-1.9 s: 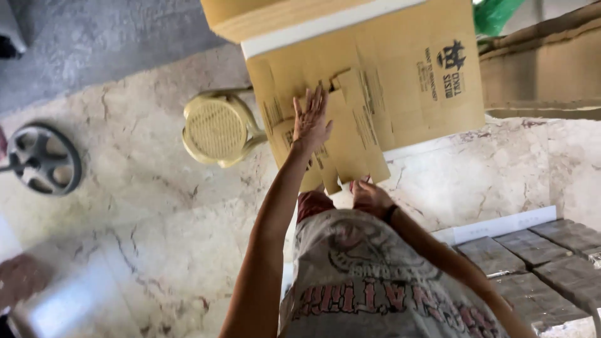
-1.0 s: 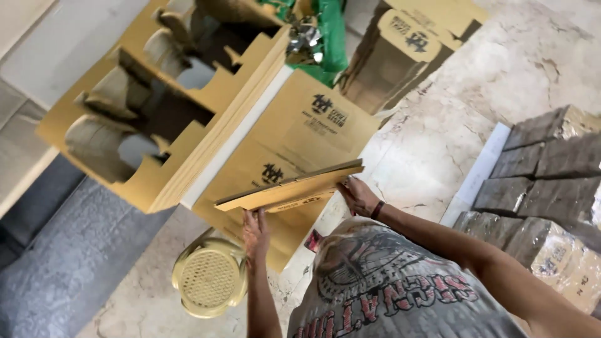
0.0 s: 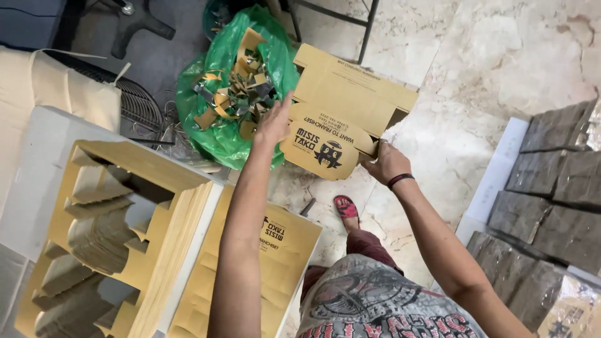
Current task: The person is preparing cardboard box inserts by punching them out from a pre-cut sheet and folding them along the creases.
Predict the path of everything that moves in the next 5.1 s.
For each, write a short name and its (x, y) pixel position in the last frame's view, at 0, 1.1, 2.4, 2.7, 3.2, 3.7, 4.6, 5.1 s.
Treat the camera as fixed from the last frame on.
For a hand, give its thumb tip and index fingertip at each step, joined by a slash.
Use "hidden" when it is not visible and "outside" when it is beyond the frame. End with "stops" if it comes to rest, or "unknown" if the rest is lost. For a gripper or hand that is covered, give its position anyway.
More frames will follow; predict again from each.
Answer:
printed cardboard box blank: (346, 117) (314, 159) stops
large pre-cut cardboard sheet: (249, 286) (230, 280) (242, 293) (241, 296) (242, 292) (243, 293) (240, 297) (245, 289)
printed cardboard box blank: hidden (217, 322) (229, 334) (227, 337) outside (223, 337) stops
left hand: (284, 126)/(288, 94) outside (256, 332)/(234, 337) (303, 235)/(259, 235) (246, 234)/(226, 229) (293, 240)/(252, 232) (285, 256)/(280, 224) (309, 243)/(283, 222)
right hand: (364, 162)/(380, 146) (310, 230)/(314, 219) (308, 240)/(316, 233) (308, 248)/(315, 238) (306, 247)/(319, 243) (310, 250)/(319, 244) (303, 252)/(314, 255) (266, 221)/(285, 219)

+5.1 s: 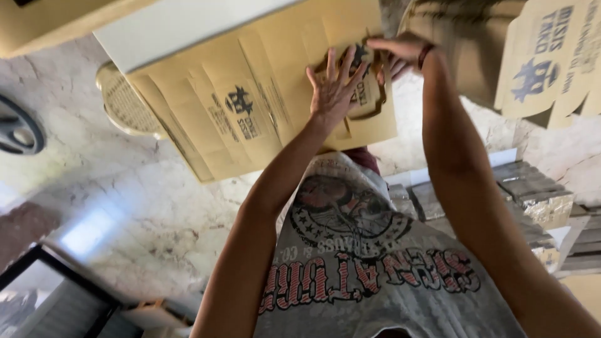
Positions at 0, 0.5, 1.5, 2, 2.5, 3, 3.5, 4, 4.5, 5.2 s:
large pre-cut cardboard sheet: (268, 92) (264, 90) (243, 117) (268, 99) (270, 93) (262, 103) (266, 90) (282, 84) (276, 115) (290, 108)
printed cardboard box blank: (208, 115) (207, 115) (194, 110) (206, 113) (210, 112) (208, 115) (208, 109) (214, 105) (218, 132) (226, 129)
left hand: (361, 109)/(366, 62) (355, 75)/(350, 34) (305, 123)/(315, 131) (336, 83)/(344, 53) (341, 99)/(353, 66) (337, 103)/(352, 82) (328, 97)/(352, 75) (289, 123)/(326, 114) (293, 144)/(328, 118) (300, 145)/(338, 128)
right hand: (367, 46)/(378, 64) (365, 47)/(372, 51) (365, 126)/(365, 117) (368, 58)/(385, 66) (358, 33)/(363, 40) (325, 44)/(352, 54) (401, 30)/(420, 25) (305, 156)/(298, 151) (289, 160)/(287, 162) (309, 152)/(306, 170)

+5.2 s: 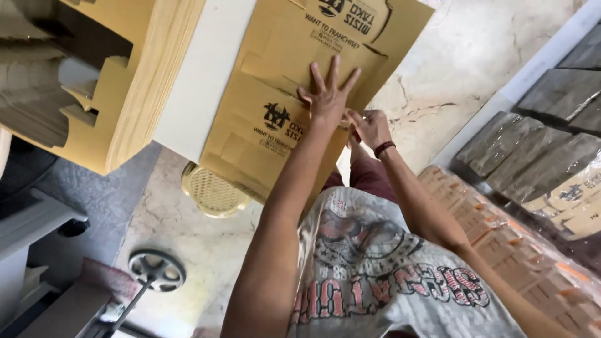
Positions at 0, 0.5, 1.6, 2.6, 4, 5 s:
large pre-cut cardboard sheet: (305, 92) (308, 100) (306, 97) (302, 102) (286, 124) (283, 123)
printed cardboard box blank: (268, 146) (275, 153) (277, 148) (269, 160) (277, 160) (276, 159)
left hand: (337, 118)/(358, 76) (336, 99)/(348, 58) (362, 70)/(347, 25) (298, 83)/(279, 58) (303, 203)/(297, 168) (302, 209)/(295, 172)
right hand: (349, 118)/(357, 136) (363, 103)/(359, 116) (371, 76)/(367, 86) (346, 143)/(347, 147) (298, 218)/(311, 215) (314, 212)/(320, 212)

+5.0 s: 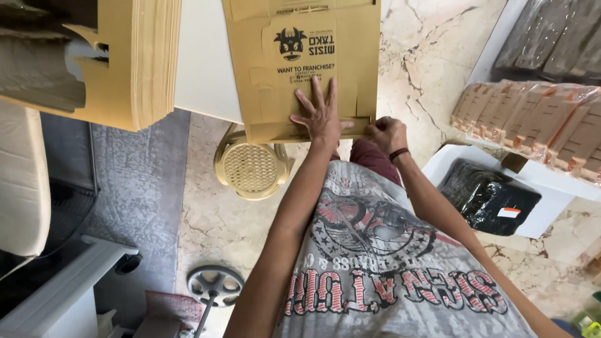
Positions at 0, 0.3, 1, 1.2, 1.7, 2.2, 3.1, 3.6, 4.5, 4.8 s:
large pre-cut cardboard sheet: (302, 26) (303, 31) (306, 23) (304, 18) (304, 14) (306, 13) (304, 11) (304, 5) (331, 33) (349, 63)
printed cardboard box blank: (306, 77) (305, 76) (309, 73) (307, 68) (308, 71) (310, 70) (306, 70) (305, 70) (369, 88) (416, 77)
left hand: (351, 124)/(332, 78) (354, 117)/(329, 77) (321, 114)/(311, 67) (320, 111)/(310, 67) (360, 65)/(317, 26) (353, 78)/(326, 31) (341, 69)/(325, 20) (328, 70)/(336, 22) (331, 144)/(321, 134) (418, 135)/(406, 128)
right hand: (365, 128)/(371, 126) (364, 126)/(372, 127) (368, 115)/(369, 127) (370, 121)/(368, 131) (362, 75)/(363, 79) (362, 73)/(363, 78) (358, 69)/(356, 75) (356, 60)/(354, 78) (434, 95)/(435, 89) (486, 18)/(486, 14)

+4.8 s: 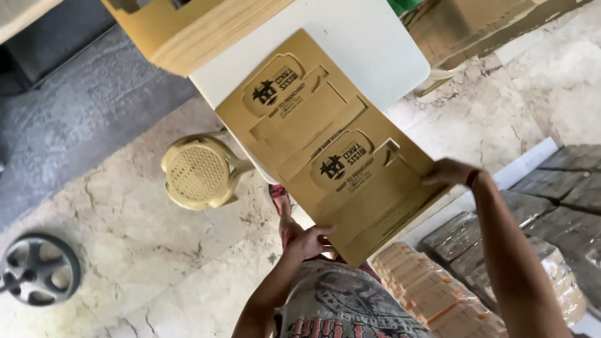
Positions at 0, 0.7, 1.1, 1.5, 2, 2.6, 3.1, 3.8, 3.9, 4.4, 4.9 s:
large pre-cut cardboard sheet: (329, 146) (322, 118) (316, 92) (318, 72) (327, 68) (335, 58) (319, 83) (324, 94) (323, 93) (314, 81) (321, 77)
printed cardboard box blank: (364, 188) (373, 110) (364, 76) (356, 57) (358, 61) (365, 48) (357, 64) (363, 73) (363, 70) (356, 53) (364, 56)
left hand: (341, 229)/(337, 222) (401, 154)/(404, 156) (401, 134)/(408, 128) (407, 71)/(388, 45) (416, 70)/(386, 38) (402, 78)/(385, 41) (371, 102)/(384, 63) (362, 100)/(388, 71) (354, 87)/(385, 70) (337, 80)/(376, 74) (339, 76)/(378, 70)
right hand: (423, 181)/(425, 181) (420, 142)/(424, 139) (434, 85)/(437, 86) (424, 71)/(429, 81) (426, 80)/(437, 90) (436, 71)/(453, 84) (384, 95)/(378, 104) (382, 102)/(385, 114) (384, 98)/(386, 111) (371, 97)/(373, 105) (377, 89)/(378, 93)

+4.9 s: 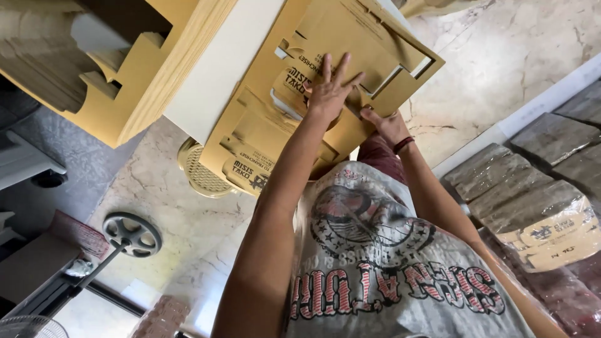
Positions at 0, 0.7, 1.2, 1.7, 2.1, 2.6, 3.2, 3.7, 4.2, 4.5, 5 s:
large pre-cut cardboard sheet: (296, 108) (297, 95) (294, 99) (289, 107) (293, 106) (289, 111) (292, 106) (286, 112) stops
printed cardboard box blank: (343, 64) (342, 62) (342, 61) (350, 48) (354, 45) (361, 43) outside outside outside outside outside
left hand: (318, 94)/(363, 73) (357, 138)/(353, 111) (397, 105)/(399, 64) (406, 102)/(389, 74) (407, 105)/(389, 77) (401, 114)/(384, 82) (446, 102)/(406, 59) (477, 0)/outside outside outside outside
right hand: (361, 111)/(364, 107) (372, 104)/(379, 108) (444, 60)/(427, 67) (411, 74)/(429, 44) (414, 66)/(434, 50) (423, 53)/(425, 46) (600, 52)/outside outside outside outside outside

